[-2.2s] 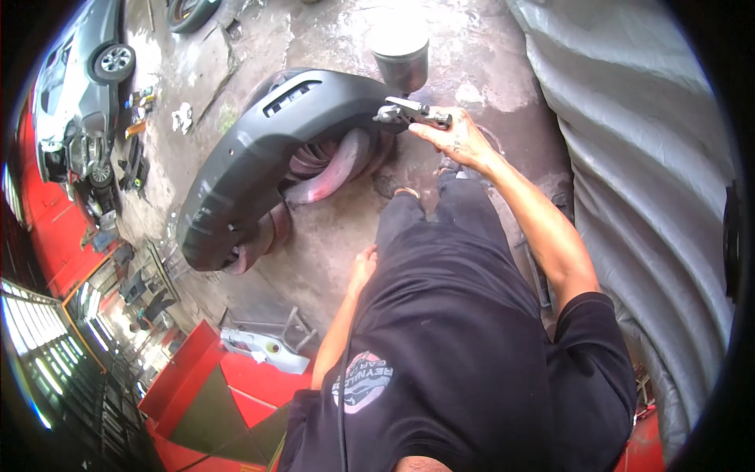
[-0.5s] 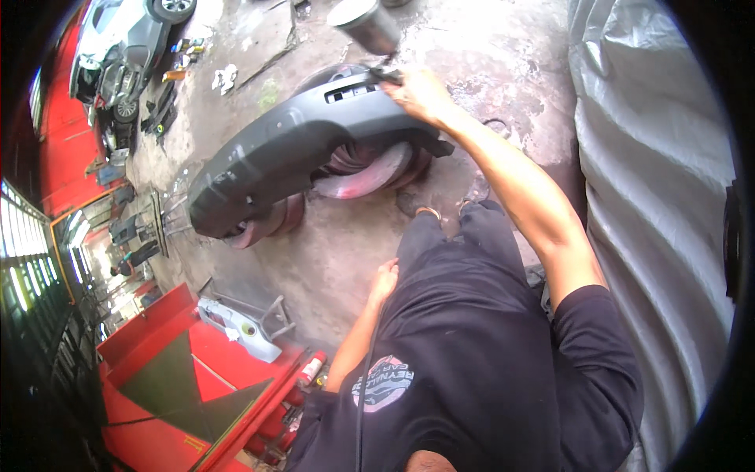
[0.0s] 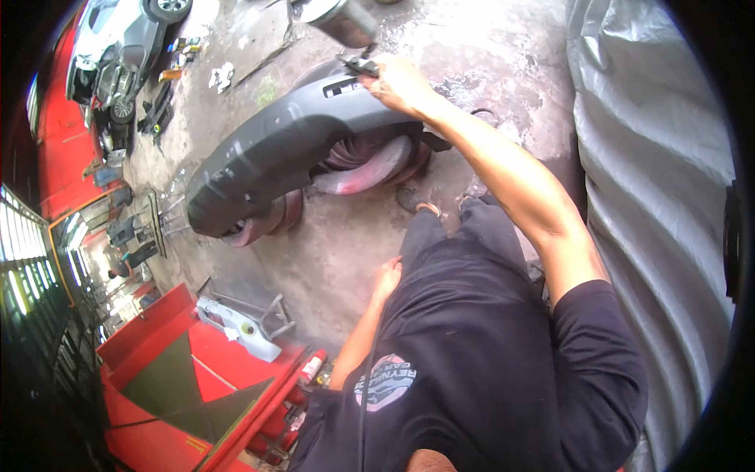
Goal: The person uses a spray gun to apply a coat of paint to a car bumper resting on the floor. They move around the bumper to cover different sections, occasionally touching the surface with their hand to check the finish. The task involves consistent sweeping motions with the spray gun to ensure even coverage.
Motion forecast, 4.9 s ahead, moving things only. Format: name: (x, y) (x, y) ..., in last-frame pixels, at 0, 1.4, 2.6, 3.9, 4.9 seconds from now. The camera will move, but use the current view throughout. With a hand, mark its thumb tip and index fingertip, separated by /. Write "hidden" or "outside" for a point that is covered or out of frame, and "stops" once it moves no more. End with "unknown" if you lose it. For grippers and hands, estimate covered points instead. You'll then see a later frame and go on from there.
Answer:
metal spray gun with paint cup: (359, 52) (517, 109) (508, 136) (510, 27) outside
dark air hose: (484, 112) (491, 133) (476, 166) (487, 55) (426, 5)
left hand: (399, 263)/(399, 256) (385, 269)/(387, 263) (391, 253)/(394, 246) (482, 179)/(475, 178) (440, 13)/(412, 12)
right hand: (358, 81)/(369, 74) (507, 126)/(513, 134) (494, 161)/(502, 164) (534, 63)/(534, 54) outside

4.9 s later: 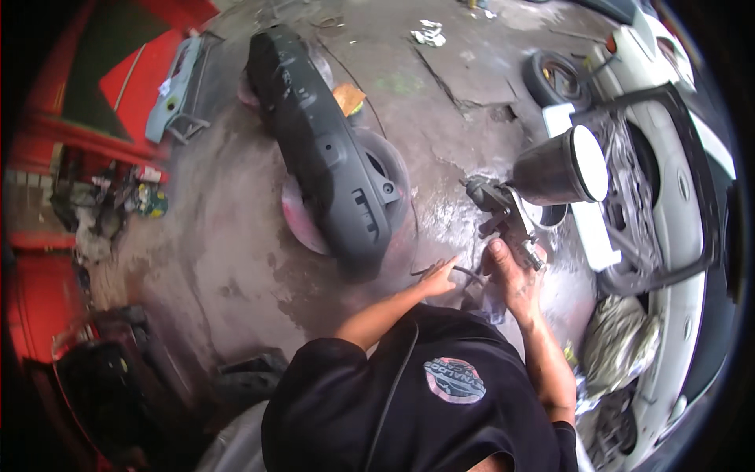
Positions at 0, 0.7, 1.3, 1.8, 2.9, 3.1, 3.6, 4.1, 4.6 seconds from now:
metal spray gun with paint cup: (519, 192) (462, 63) (397, 36) (376, 33) (354, 35) (348, 36) (344, 29) (345, 24) (348, 15)
dark air hose: (462, 270) (470, 224) (465, 156) (443, 136) (382, 68) (375, 63) (372, 52) (370, 39) (393, 73)
left hand: (453, 283)/(456, 256) (462, 237)/(454, 232) (450, 188)/(443, 191) (445, 155)/(441, 162) (354, 114)/(334, 130) (354, 123)/(340, 145) (345, 112)/(330, 130) (353, 100)/(342, 117) (395, 79)/(389, 87)
right hand: (490, 241)/(492, 239) (469, 109)/(461, 114) (413, 59)/(416, 60) (399, 41)/(395, 44) (379, 36)/(376, 40) (370, 35)/(372, 39) (367, 25)/(365, 29) (365, 22)/(363, 26) (367, 16)/(365, 18)

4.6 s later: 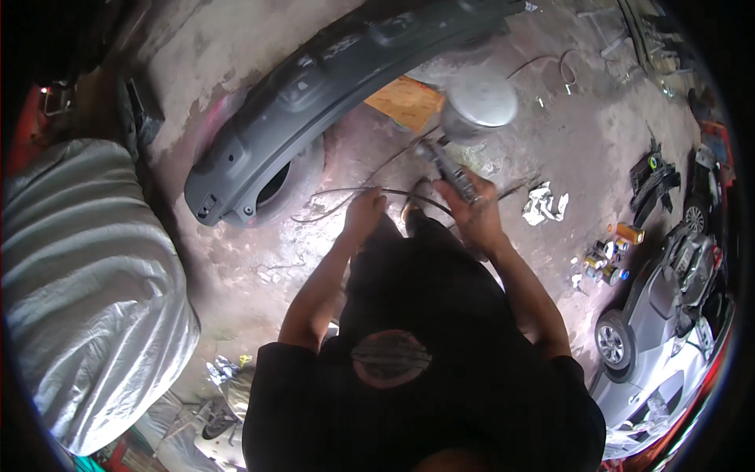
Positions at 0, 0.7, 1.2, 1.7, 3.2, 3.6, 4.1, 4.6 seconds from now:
metal spray gun with paint cup: (453, 144) (510, 129) (479, 120) (505, 75) (320, 110) (274, 138) (437, 21) (291, 39)
dark air hose: (403, 194) (420, 195) (428, 200) (432, 179) (306, 211) (300, 221) (378, 184) (352, 182)
left hand: (386, 200)/(381, 190) (384, 231)/(383, 224) (424, 215)/(425, 205) (427, 206)/(423, 186) (357, 226)/(359, 218) (359, 222)/(360, 218) (362, 218)/(364, 207) (375, 198)/(372, 172)
right hand: (440, 185)/(446, 176) (482, 164)/(497, 155) (466, 162)/(474, 155) (480, 114)/(494, 107) (314, 163)/(332, 143) (282, 188)/(304, 171) (407, 60)/(422, 63) (294, 84)/(327, 83)

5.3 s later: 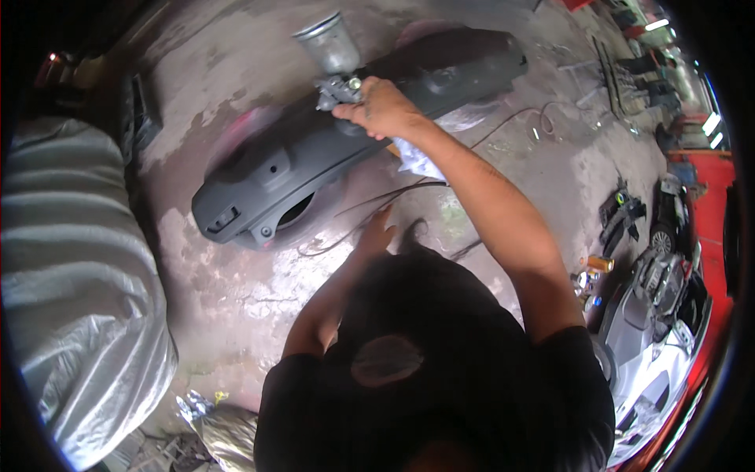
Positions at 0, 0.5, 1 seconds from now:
metal spray gun with paint cup: (339, 74) (523, 61) (510, 93)
dark air hose: (410, 188) (454, 200) (465, 205)
left hand: (396, 229)/(391, 204) (375, 249)/(374, 234) (374, 245)/(373, 234)
right hand: (337, 109)/(367, 106) (500, 88)/(507, 89) (495, 122)/(496, 131)

